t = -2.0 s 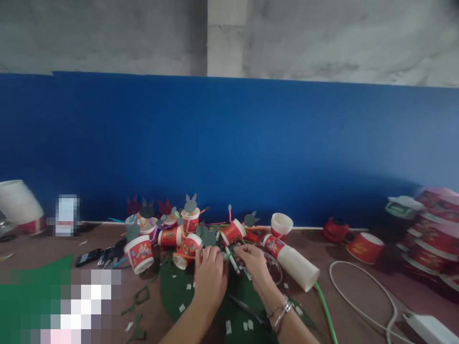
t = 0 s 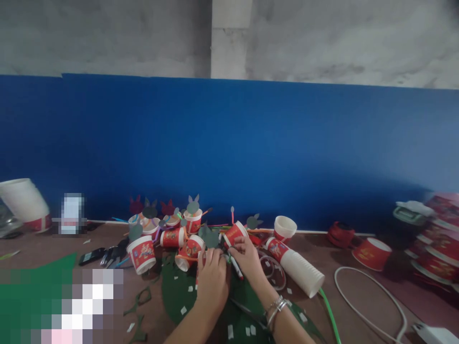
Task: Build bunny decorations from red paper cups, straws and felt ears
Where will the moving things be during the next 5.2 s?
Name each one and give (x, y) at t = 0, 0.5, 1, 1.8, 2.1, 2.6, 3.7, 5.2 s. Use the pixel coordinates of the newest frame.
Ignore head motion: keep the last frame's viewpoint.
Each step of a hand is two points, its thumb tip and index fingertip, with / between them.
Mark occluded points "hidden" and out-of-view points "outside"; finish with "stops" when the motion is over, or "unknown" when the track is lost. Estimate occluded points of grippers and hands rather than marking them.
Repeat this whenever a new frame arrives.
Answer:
red paper cup bunny with green and orange straws: (213, 265) (213, 265) (214, 265) (212, 263) (216, 260) (217, 266) (225, 271) (216, 264)
left hand: (224, 265)/(227, 262) (225, 265)/(228, 262) (226, 264)/(230, 264) (222, 262)/(226, 262) (224, 260)/(223, 244) (225, 262)/(216, 255) (233, 285)/(225, 258) (224, 269)/(213, 254)
right hand: (230, 249)/(235, 242) (230, 251)/(234, 244) (230, 248)/(236, 243) (226, 256)/(229, 262) (235, 250)/(232, 248) (238, 246)/(234, 251) (236, 272)/(241, 274) (230, 259)/(227, 265)

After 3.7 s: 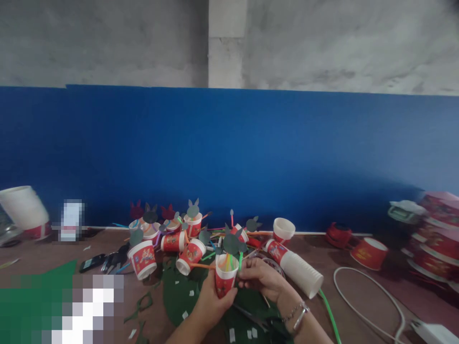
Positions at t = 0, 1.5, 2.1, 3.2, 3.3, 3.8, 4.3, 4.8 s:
red paper cup bunny with green and orange straws: (226, 274) (217, 268) (222, 270) stops
left hand: (234, 288)/(226, 261) (225, 272)/(214, 257) (229, 280)/(221, 256) (231, 285)/(223, 258) (230, 285)/(222, 258) (229, 287)/(222, 259) (231, 285)/(223, 262) (230, 285)/(223, 263)
right hand: (237, 275)/(242, 277) (231, 262)/(228, 268) (238, 271)/(237, 276) stops

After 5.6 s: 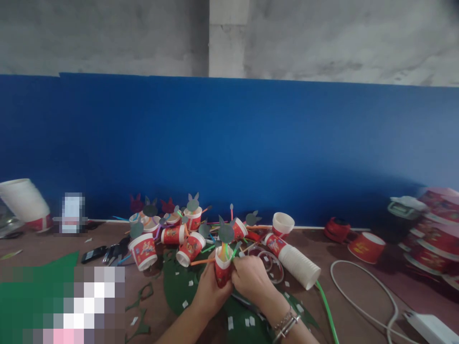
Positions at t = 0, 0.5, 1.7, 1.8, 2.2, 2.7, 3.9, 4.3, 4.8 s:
red paper cup bunny with green and orange straws: (223, 266) (224, 267) (216, 260) (216, 259) (218, 261) (221, 265) (221, 264) (216, 260) (214, 258)
left hand: (228, 279)/(224, 253) (228, 281)/(225, 253) (225, 265)/(215, 252) (226, 266)/(215, 251) (229, 268)/(219, 251) (227, 268)/(220, 251) (227, 270)/(220, 252) (222, 265)/(211, 246) (220, 265)/(212, 248)
right hand: (238, 269)/(236, 273) (238, 268)/(238, 273) (231, 260)/(232, 260) (230, 259)/(230, 260) (226, 265)/(223, 248) (233, 270)/(228, 258) (235, 268)/(231, 256) (229, 257)/(223, 252) (227, 251)/(229, 256)

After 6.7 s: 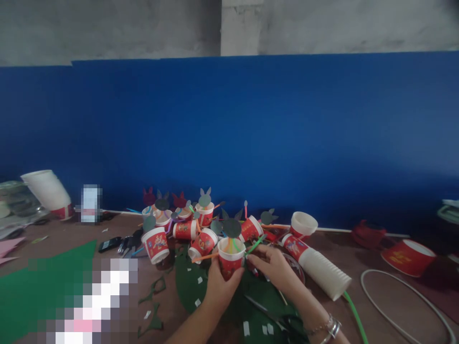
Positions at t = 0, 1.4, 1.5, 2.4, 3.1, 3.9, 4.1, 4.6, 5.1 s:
left hand: (239, 267)/(226, 250) (241, 270)/(231, 251) (237, 266)/(230, 250) (233, 260)/(227, 247) (231, 259)/(225, 247) (234, 265)/(228, 249) (233, 262)/(226, 248) (232, 264)/(227, 249) (236, 264)/(230, 249)
right hand: (247, 256)/(245, 257) (253, 262)/(249, 266) (251, 260)/(249, 265) (249, 256)/(247, 262) (249, 252)/(246, 257) (247, 254)/(253, 264) (246, 258)/(246, 261) (244, 262)/(241, 257) (236, 281)/(234, 259)

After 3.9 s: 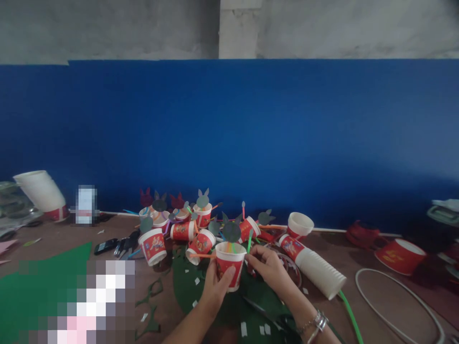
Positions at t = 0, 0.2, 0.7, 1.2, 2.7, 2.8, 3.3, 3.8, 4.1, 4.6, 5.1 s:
red paper cup bunny with green and orange straws: (229, 265) (229, 264) (229, 263) (232, 262) (231, 254) stops
thin roll of double-sided tape: (287, 272) (287, 272) (287, 272) (287, 272) (283, 272) (283, 272) (259, 259) (258, 259) (256, 259) (254, 259) (298, 292)
left hand: (232, 266)/(226, 250) (230, 263)/(224, 249) (230, 265)/(225, 250) (234, 265)/(228, 250) (237, 277)/(227, 298) (237, 276)/(227, 298) (231, 276)/(230, 252) (237, 277)/(242, 267) (234, 270)/(236, 269) (233, 268)/(235, 271) (225, 258)/(227, 263)
right hand: (244, 255)/(250, 265) (244, 258)/(243, 262) (241, 263)/(238, 258) (233, 282)/(232, 260) (286, 277)/(278, 272) (283, 275)/(277, 271) (254, 266)/(254, 267) (256, 267)/(251, 269) (248, 264)/(244, 269) (245, 267)/(245, 276) (247, 259)/(245, 270)

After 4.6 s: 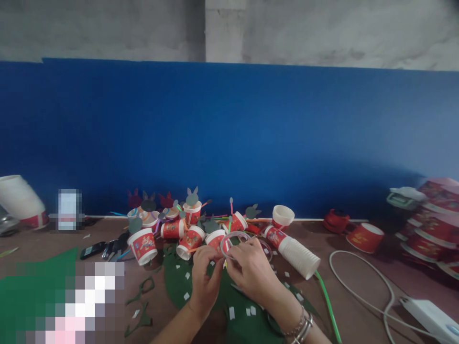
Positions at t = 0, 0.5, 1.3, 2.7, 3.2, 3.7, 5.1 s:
thin roll of double-sided tape: (236, 247) (268, 268) stops
small dark green felt piece: hidden hidden (199, 327) (205, 275) stops
left hand: (221, 258)/(223, 261) (212, 250)/(214, 254) (196, 264)/(191, 255) (205, 273)/(202, 278) (203, 273)/(197, 272) (203, 270)/(201, 266) (203, 273)/(201, 282)
right hand: (231, 256)/(232, 265) (232, 248)/(231, 258) (204, 323)/(203, 319) (210, 276)/(204, 267) (206, 276)/(202, 268) (206, 272)/(207, 284) (210, 276)/(204, 277)

